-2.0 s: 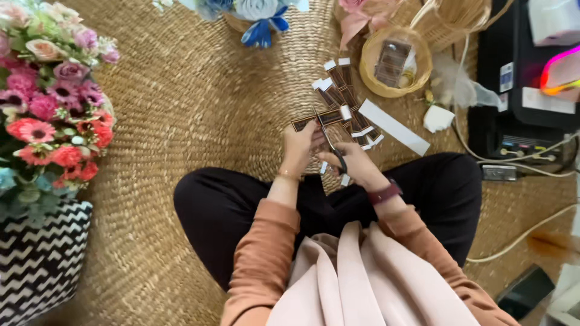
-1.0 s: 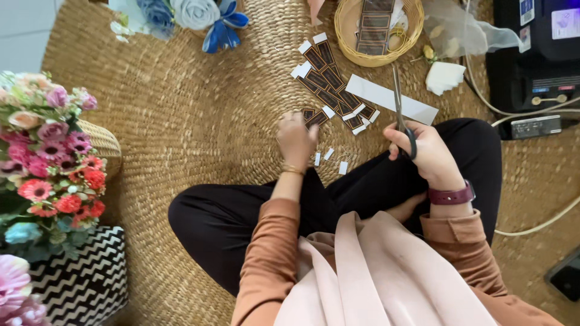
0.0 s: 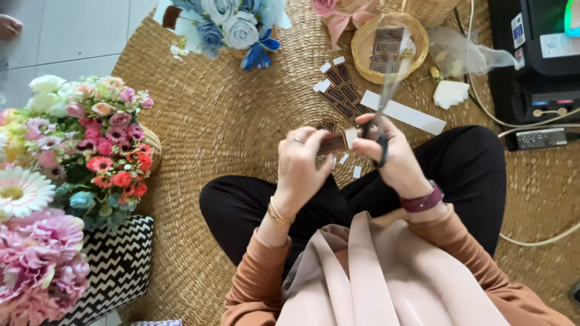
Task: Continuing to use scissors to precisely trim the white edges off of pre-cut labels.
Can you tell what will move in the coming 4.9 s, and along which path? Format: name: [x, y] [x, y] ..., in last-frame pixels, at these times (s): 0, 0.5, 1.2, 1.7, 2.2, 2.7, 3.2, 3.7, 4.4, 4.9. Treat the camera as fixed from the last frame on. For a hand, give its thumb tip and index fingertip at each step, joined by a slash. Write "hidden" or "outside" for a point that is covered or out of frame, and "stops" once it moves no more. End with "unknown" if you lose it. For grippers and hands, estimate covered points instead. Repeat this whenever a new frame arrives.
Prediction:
black-handled scissors: [381, 118] [384, 117] [382, 117] [338, 140] [351, 126] [341, 174] [341, 195] [340, 196] [339, 198] [339, 200]
black label with orange border: hidden hidden [297, 131] [314, 146] [313, 146] [300, 151] [290, 157] [291, 160] [290, 165] [291, 167]
black and orange label with white tab: [336, 141] [353, 130] [342, 130] stops
left hand: [330, 154]/[327, 131] [311, 147]/[301, 143] [296, 138]/[289, 137] [300, 142]/[303, 142] [303, 144]/[296, 127] [309, 161]/[311, 151] [300, 166]/[306, 155] [300, 170]/[303, 161] [299, 173]/[302, 166] [299, 176]/[305, 165]
right hand: [352, 142]/[360, 118] [364, 130]/[375, 118] [364, 130]/[379, 114] [321, 155]/[330, 131] [326, 148]/[335, 132] [331, 213]/[330, 175] [334, 231]/[329, 201] [336, 228]/[331, 206] stops

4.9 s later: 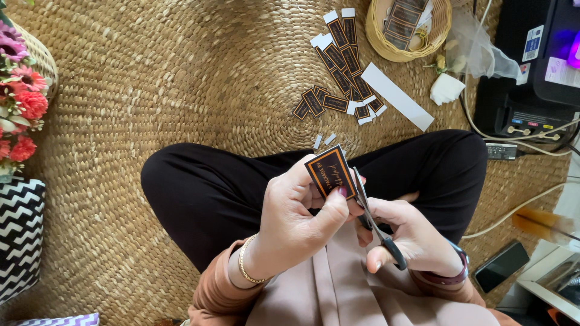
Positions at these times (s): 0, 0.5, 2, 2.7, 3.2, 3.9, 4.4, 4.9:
black label with orange border: [332, 174] [331, 174] [329, 181] stops
left hand: [346, 190]/[352, 175] [346, 190]/[352, 176] [343, 195]/[352, 183] [344, 197]/[352, 184] [343, 198]/[351, 185] [344, 200]/[352, 187] stops
right hand: [376, 267]/[346, 219] [377, 268]/[345, 218] [370, 271]/[346, 226] [367, 271]/[346, 228] [365, 270]/[345, 228] [362, 269]/[344, 229] [359, 267]/[351, 233] [360, 267]/[353, 233]

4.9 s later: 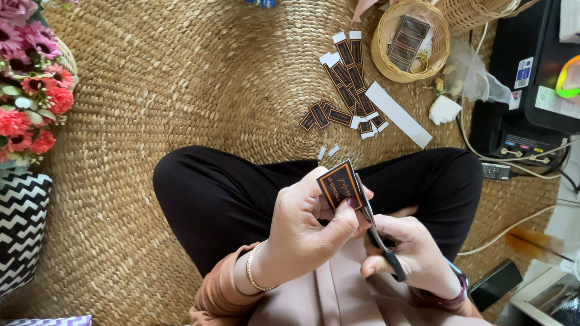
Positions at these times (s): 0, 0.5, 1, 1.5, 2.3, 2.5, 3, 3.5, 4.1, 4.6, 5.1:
black-handled scissors: [373, 225] [373, 226] [373, 226] [374, 226] [375, 229] [376, 230] [377, 232] [380, 233] stops
black label with orange border: [342, 188] [341, 189] [343, 190] [344, 191] [348, 197] [351, 199] [354, 202] [359, 203] [363, 206] stops
left hand: [354, 203]/[364, 195] [353, 203]/[363, 192] [349, 193]/[358, 192] [350, 195]/[355, 202] [354, 199]/[361, 204] [357, 202]/[361, 206] [361, 203]/[365, 208] [364, 207]/[366, 209] [372, 210]/[374, 212] stops
right hand: [364, 272]/[358, 240] [363, 274]/[359, 241] [365, 274]/[359, 243] [365, 275]/[360, 243] [366, 279]/[361, 246] [368, 279]/[361, 246] [367, 280]/[361, 246] [369, 278]/[364, 248] [375, 280]/[359, 246] stops

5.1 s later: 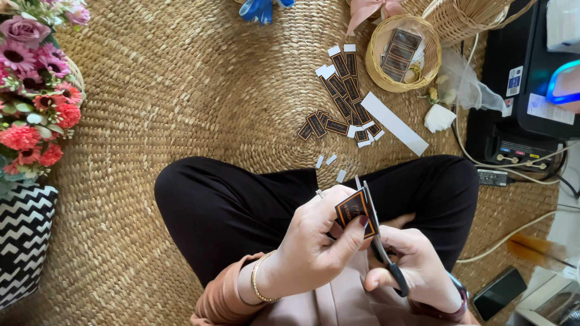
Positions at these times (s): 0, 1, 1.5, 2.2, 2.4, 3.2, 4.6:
black-handled scissors: [379, 240] [377, 239] [378, 240] [378, 239] [377, 240] [379, 241] [414, 221]
black label with orange border: [356, 214] [354, 218] [356, 220] [355, 221] [356, 222] [361, 226] [370, 211]
left hand: [363, 218]/[366, 219] [351, 210]/[351, 215] [353, 212]/[350, 219] [353, 213]/[348, 222] [353, 213]/[349, 223] [360, 217]/[358, 224] [364, 198]/[362, 203]
right hand: [369, 286]/[356, 253] [366, 287]/[362, 254] [370, 287]/[362, 254] [365, 287]/[363, 256] [364, 287]/[363, 256] [366, 287]/[357, 250] [393, 252]/[389, 227]

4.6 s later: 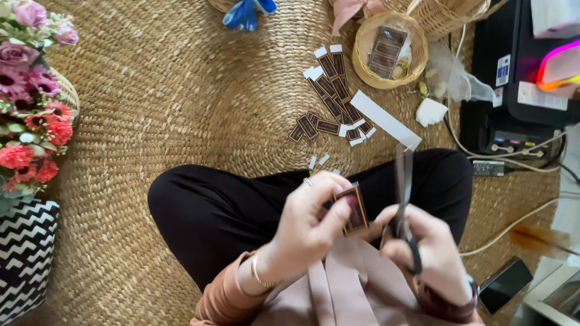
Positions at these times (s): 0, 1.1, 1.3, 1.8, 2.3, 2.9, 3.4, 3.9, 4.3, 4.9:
black-handled scissors: [402, 217] [395, 155] [391, 155] [397, 149] [435, 175] [486, 239] [402, 297] [413, 296] [418, 296] [421, 299]
black label with orange border: [352, 210] [290, 126] stops
black and orange label with white tab: [331, 128] [331, 128] [335, 133] [348, 102] [374, 200] [388, 260] [378, 273] [388, 285] [393, 285] [400, 287]
left hand: [346, 197]/[344, 202] [333, 131]/[336, 122] [335, 125]/[333, 125] [348, 109]/[347, 107] [383, 210]/[384, 202] [405, 265]/[406, 269] [403, 281]/[398, 282] [414, 292]/[412, 299] [419, 294]/[417, 296] [427, 297]/[420, 301]
right hand: [382, 249]/[379, 225] [379, 157]/[379, 158] [375, 158]/[376, 158] [381, 152]/[383, 150] [392, 200]/[405, 174] [424, 263]/[439, 230] outside/[374, 290] outside/[391, 301] outside/[398, 306] outside/[407, 314]

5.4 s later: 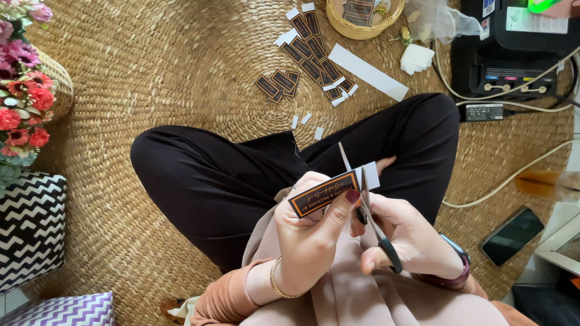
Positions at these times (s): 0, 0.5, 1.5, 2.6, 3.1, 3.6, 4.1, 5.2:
black-handled scissors: [369, 215] [369, 215] [368, 214] [369, 214] [369, 214] [369, 214] [368, 215] [362, 202]
black and orange label with white tab: [331, 192] [331, 192] [331, 192] [330, 192] [329, 193] [329, 193] [328, 194] [321, 180]
left hand: [354, 196]/[350, 203] [354, 196]/[349, 203] [353, 195]/[346, 201] [349, 197]/[352, 192] [349, 197]/[354, 191] [352, 198]/[351, 198] [352, 197]/[351, 201] [343, 177]/[343, 183]
right hand: [371, 269]/[360, 232] [370, 269]/[359, 233] [369, 267]/[361, 236] [367, 267]/[347, 215] [365, 265]/[347, 216] [362, 263]/[347, 220] [359, 261]/[350, 226] [346, 241]/[352, 217]

